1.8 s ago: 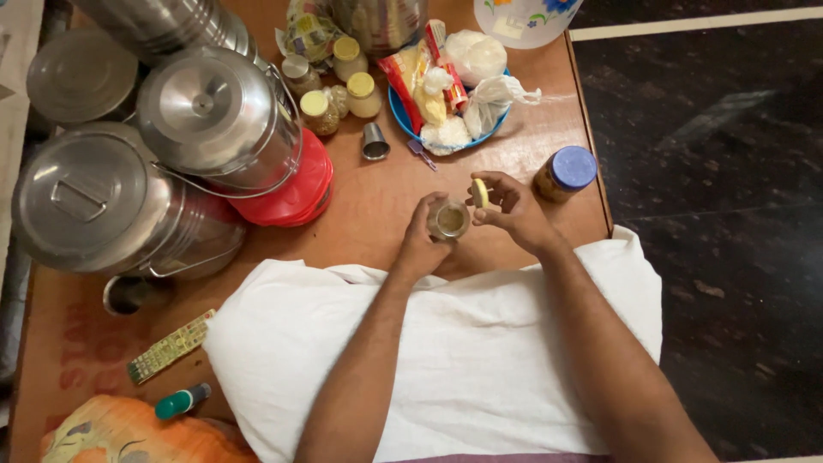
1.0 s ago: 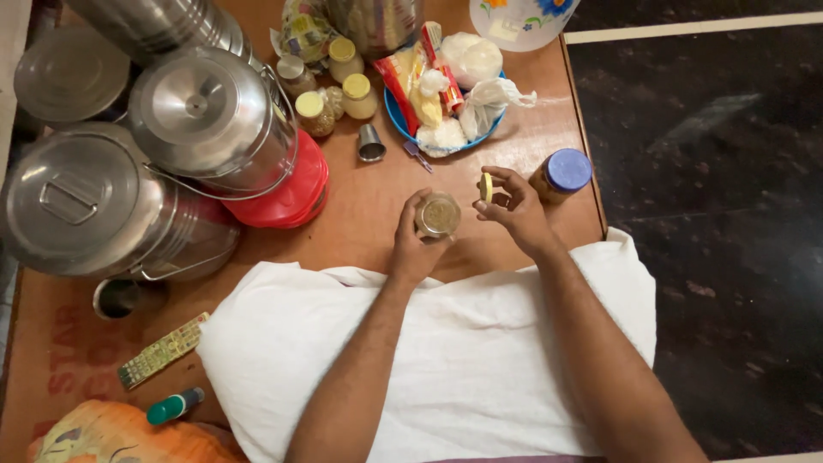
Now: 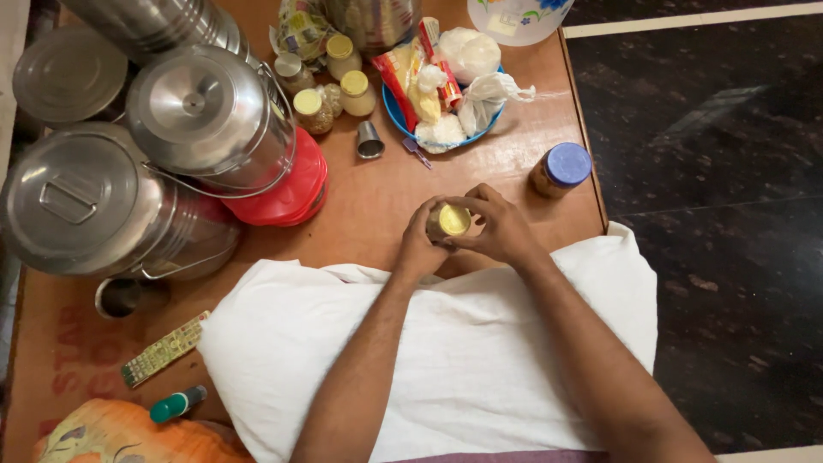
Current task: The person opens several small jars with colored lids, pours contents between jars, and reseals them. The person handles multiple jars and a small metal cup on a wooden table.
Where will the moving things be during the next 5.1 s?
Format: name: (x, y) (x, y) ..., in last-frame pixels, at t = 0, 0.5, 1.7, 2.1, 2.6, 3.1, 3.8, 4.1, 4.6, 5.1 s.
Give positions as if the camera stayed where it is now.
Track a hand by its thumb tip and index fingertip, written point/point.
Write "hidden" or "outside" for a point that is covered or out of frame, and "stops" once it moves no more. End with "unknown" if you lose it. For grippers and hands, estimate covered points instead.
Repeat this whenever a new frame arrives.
small glass jar of brown powder: (444, 224) (444, 226) (445, 223) (444, 224) (442, 222) (444, 219) (460, 220) (462, 218) (470, 231) (462, 224)
yellow jar lid: (454, 219) (456, 220) (460, 209) (453, 213) (453, 210) (453, 207) (447, 206) (444, 203) (456, 219) (449, 208)
left hand: (458, 242)/(442, 198) (459, 245)/(444, 200) (461, 240)/(445, 197) (460, 239)/(447, 198) (460, 240)/(444, 196) (458, 239)/(442, 193) (455, 223)/(444, 184) (459, 219)/(438, 191) (462, 241)/(447, 184) (464, 225)/(432, 174)
right hand: (449, 240)/(446, 199) (453, 242)/(446, 200) (458, 232)/(456, 187) (453, 235)/(450, 193) (443, 235)/(455, 190) (447, 232)/(450, 190) (444, 238)/(448, 195) (439, 235)/(456, 193) (456, 259)/(450, 214) (440, 241)/(456, 198)

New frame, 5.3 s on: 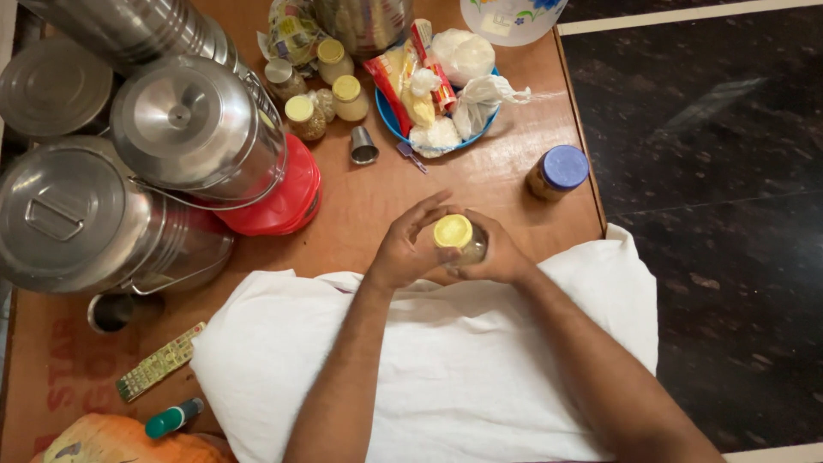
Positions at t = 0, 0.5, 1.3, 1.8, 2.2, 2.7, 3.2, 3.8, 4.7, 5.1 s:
small glass jar of brown powder: (464, 243) (441, 239) (442, 239) (457, 242) (454, 223) (445, 243) (433, 229) (456, 248) (475, 211) (504, 192)
yellow jar lid: (453, 231) (422, 223) (427, 226) (445, 229) (451, 207) (444, 235) (434, 219) (460, 243) (478, 201) (511, 179)
left hand: (457, 253)/(446, 191) (454, 217)/(415, 173) (457, 218)/(427, 174) (468, 233)/(469, 187) (423, 202)/(457, 204) (427, 213)/(450, 200) (412, 202)/(433, 200) (444, 215)/(461, 216) (450, 203)/(459, 195) (503, 215)/(488, 170)
right hand: (453, 271)/(445, 214) (423, 251)/(443, 209) (427, 244)/(448, 209) (436, 274)/(438, 220) (434, 241)/(455, 195) (445, 215)/(450, 214) (457, 208)/(458, 178) (466, 187)/(462, 175) (472, 227)/(486, 185) (495, 212)/(510, 172)

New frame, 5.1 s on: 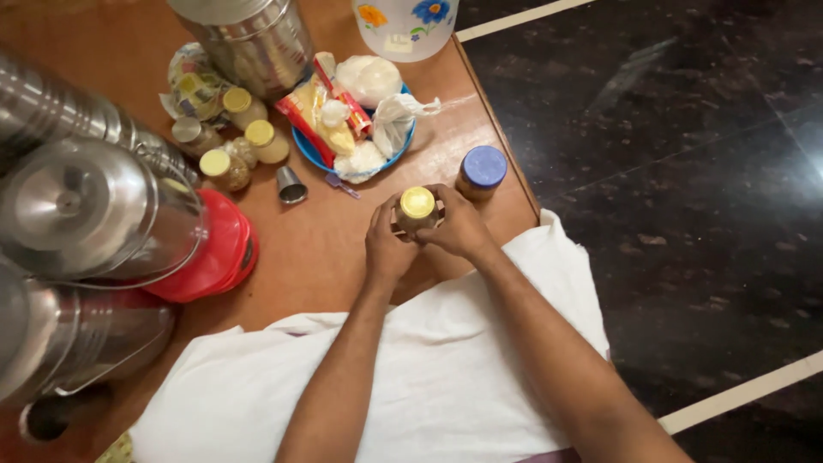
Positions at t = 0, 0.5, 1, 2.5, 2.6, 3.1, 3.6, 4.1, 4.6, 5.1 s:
small glass jar of brown powder: (415, 215) (435, 178) (450, 164) (430, 167) stops
yellow jar lid: (417, 202) (438, 166) (454, 154) (432, 157) stops
jar with blue lid: (481, 172) (478, 177) (495, 161) (471, 166) stops
small steel cup: (291, 185) (291, 185) (291, 185) (291, 185) (291, 185) (291, 185) (268, 240) (242, 303) (229, 305) (229, 305)
small glass jar of beige powder: (269, 144) (269, 144) (269, 144) (269, 144) (269, 144) (269, 144) (269, 144) (269, 144) (269, 144) (287, 187)
yellow jar lid: (259, 132) (259, 132) (259, 132) (259, 132) (259, 132) (259, 132) (259, 132) (259, 132) (259, 132) (281, 179)
left hand: (427, 234)/(402, 194) (450, 194)/(427, 157) (460, 186)/(442, 144) (343, 276)/(340, 279) (316, 281)/(312, 249) (299, 250)/(296, 252) (353, 285)/(354, 280) (374, 294)/(371, 295) (314, 241)/(301, 226) (307, 237)/(301, 233)
right hand: (415, 234)/(423, 191) (483, 202)/(481, 149) (495, 187)/(501, 141) (406, 260)/(426, 257) (367, 272)/(376, 271) (283, 206)/(280, 183) (262, 229)/(268, 224) (243, 293)/(248, 291) (249, 171)/(246, 137) (259, 195)/(260, 161)

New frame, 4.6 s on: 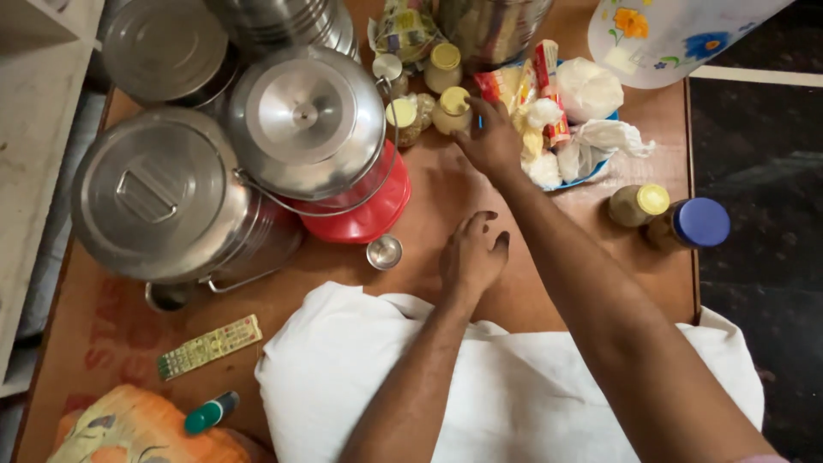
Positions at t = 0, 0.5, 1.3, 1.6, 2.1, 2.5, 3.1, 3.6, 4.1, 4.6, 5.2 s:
small glass jar of beige powder: (450, 114) (457, 160) (497, 258) (499, 260) (504, 261) (500, 256) (509, 273) (511, 263) (522, 270) (519, 271) (527, 268)
yellow jar lid: (454, 100) (462, 151) (506, 252) (509, 255) (518, 260) (518, 257) (522, 273) (529, 264) (539, 271) (537, 272) (543, 269)
left hand: (503, 239)/(491, 217) (496, 232)/(490, 224) (520, 285)/(512, 238) (527, 288)/(515, 238) (514, 284)/(513, 240) (529, 287)/(517, 244) (536, 307)/(535, 256) (539, 281)/(534, 238) (554, 294)/(551, 252) (546, 295)/(543, 253) (562, 304)/(555, 251)
right hand: (456, 136)/(470, 102) (456, 164)/(473, 132) (525, 286)/(505, 257) (549, 272)/(542, 232) (521, 285)/(529, 249) (523, 295)/(539, 258) (555, 229)/(534, 232) (515, 279)/(541, 247) (527, 286)/(540, 261) (525, 290)/(535, 267) (529, 289)/(550, 258)

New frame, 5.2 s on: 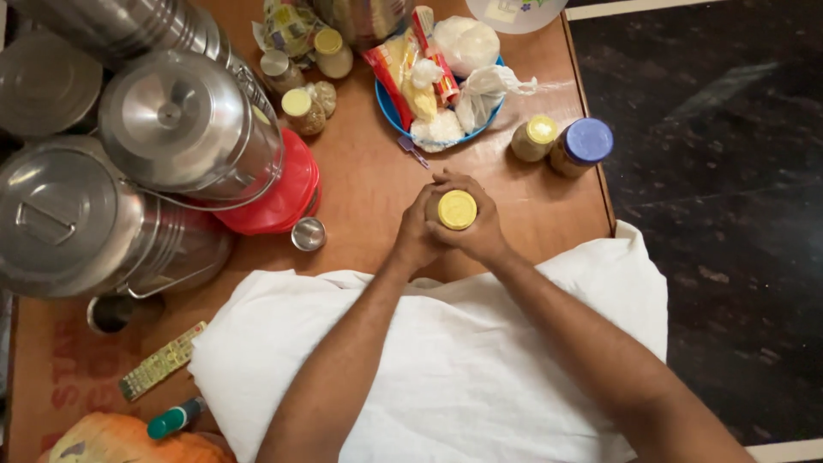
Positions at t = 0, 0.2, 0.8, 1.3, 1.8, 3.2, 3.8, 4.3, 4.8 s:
small glass jar of beige powder: (450, 215) (451, 211) (455, 213) (441, 203) (451, 220) (440, 209) (436, 206) (440, 209) (443, 210)
yellow jar lid: (457, 210) (458, 204) (462, 203) (446, 192) (457, 211) (448, 206) (443, 200) (447, 205) (452, 206)
left hand: (467, 232)/(449, 186) (469, 228)/(448, 186) (472, 234)/(456, 181) (460, 227)/(444, 179) (472, 230)/(447, 187) (465, 229)/(443, 184) (460, 223)/(435, 175) (462, 224)/(441, 177) (459, 227)/(443, 181)
right hand: (431, 225)/(440, 192) (434, 219)/(439, 192) (439, 223)/(440, 197) (427, 217)/(423, 180) (433, 229)/(435, 201) (433, 228)/(438, 183) (438, 223)/(445, 181) (441, 228)/(440, 180) (449, 230)/(444, 186)

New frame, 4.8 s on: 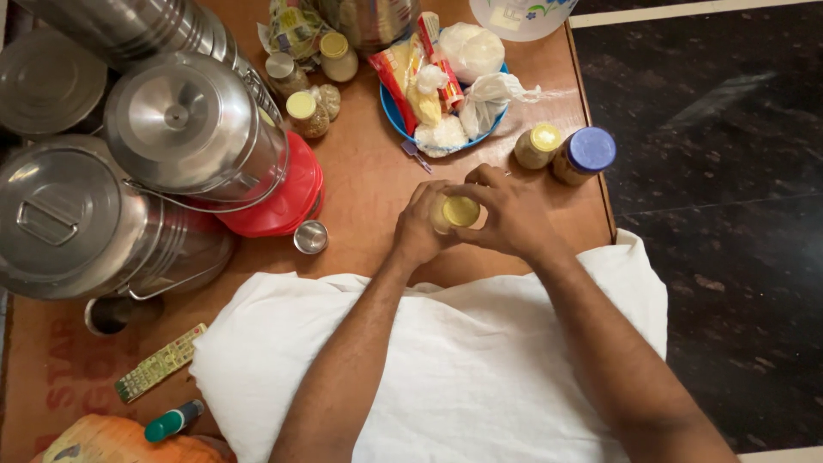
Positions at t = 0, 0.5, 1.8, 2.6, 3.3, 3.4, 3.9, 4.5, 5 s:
small glass jar of beige powder: (449, 213) (442, 207) (427, 201) (473, 200) (459, 213) (458, 214) (514, 187) (503, 203) (479, 206)
yellow jar lid: (460, 210) (487, 198) (466, 226) (462, 233) (463, 228) (463, 227) (464, 223) (454, 227) (442, 231)
left hand: (465, 231)/(449, 184) (461, 230)/(440, 179) (451, 223)/(422, 175) (436, 209)/(423, 161) (421, 199)/(443, 169) (415, 196)/(444, 170) (469, 243)/(459, 204) (465, 250)/(453, 204) (455, 249)/(440, 206)
right hand: (457, 234)/(452, 189) (489, 221)/(489, 183) (469, 240)/(453, 214) (458, 226)/(475, 169) (437, 240)/(464, 176) (441, 239)/(463, 181) (497, 218)/(518, 159) (487, 229)/(509, 174) (475, 225)/(479, 188)

